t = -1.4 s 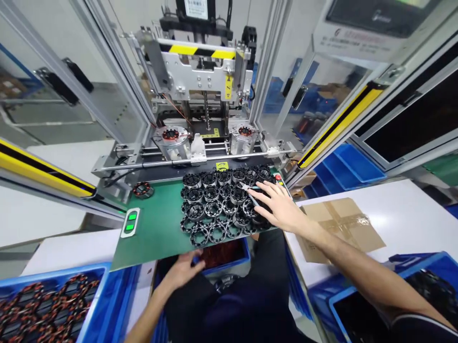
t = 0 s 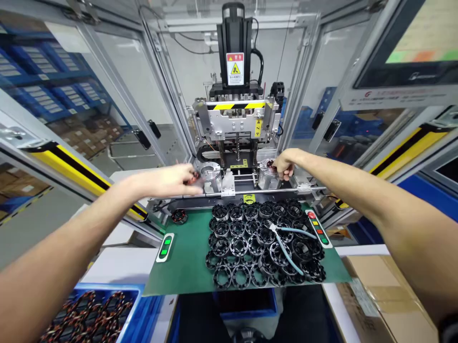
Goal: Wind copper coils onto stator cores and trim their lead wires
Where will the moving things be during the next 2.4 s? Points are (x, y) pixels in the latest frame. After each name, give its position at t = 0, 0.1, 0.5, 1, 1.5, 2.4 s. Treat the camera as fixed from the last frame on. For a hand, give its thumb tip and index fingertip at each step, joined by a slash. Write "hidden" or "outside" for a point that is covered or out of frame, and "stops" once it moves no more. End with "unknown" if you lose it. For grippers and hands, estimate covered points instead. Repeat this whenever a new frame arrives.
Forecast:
copper-wound stator: (195, 177) (187, 212) (185, 236) (176, 238) (181, 237) (181, 237)
copper-wound stator: (273, 167) (275, 160) (217, 200) (195, 237) (198, 235) (198, 235)
bare black stator core: (223, 276) (223, 276) (223, 276) (223, 276) (223, 276) outside
bare black stator core: (241, 276) (241, 276) (241, 276) (241, 276) (241, 276) outside
left hand: (200, 191)/(184, 191) (193, 224)/(178, 224) (192, 244)/(183, 243) (190, 247)/(182, 237) (201, 287)/(193, 280) outside
right hand: (278, 186)/(280, 180) (276, 177)/(281, 173) (223, 214)/(224, 210) (201, 240)/(200, 235) (253, 288)/(253, 279) outside

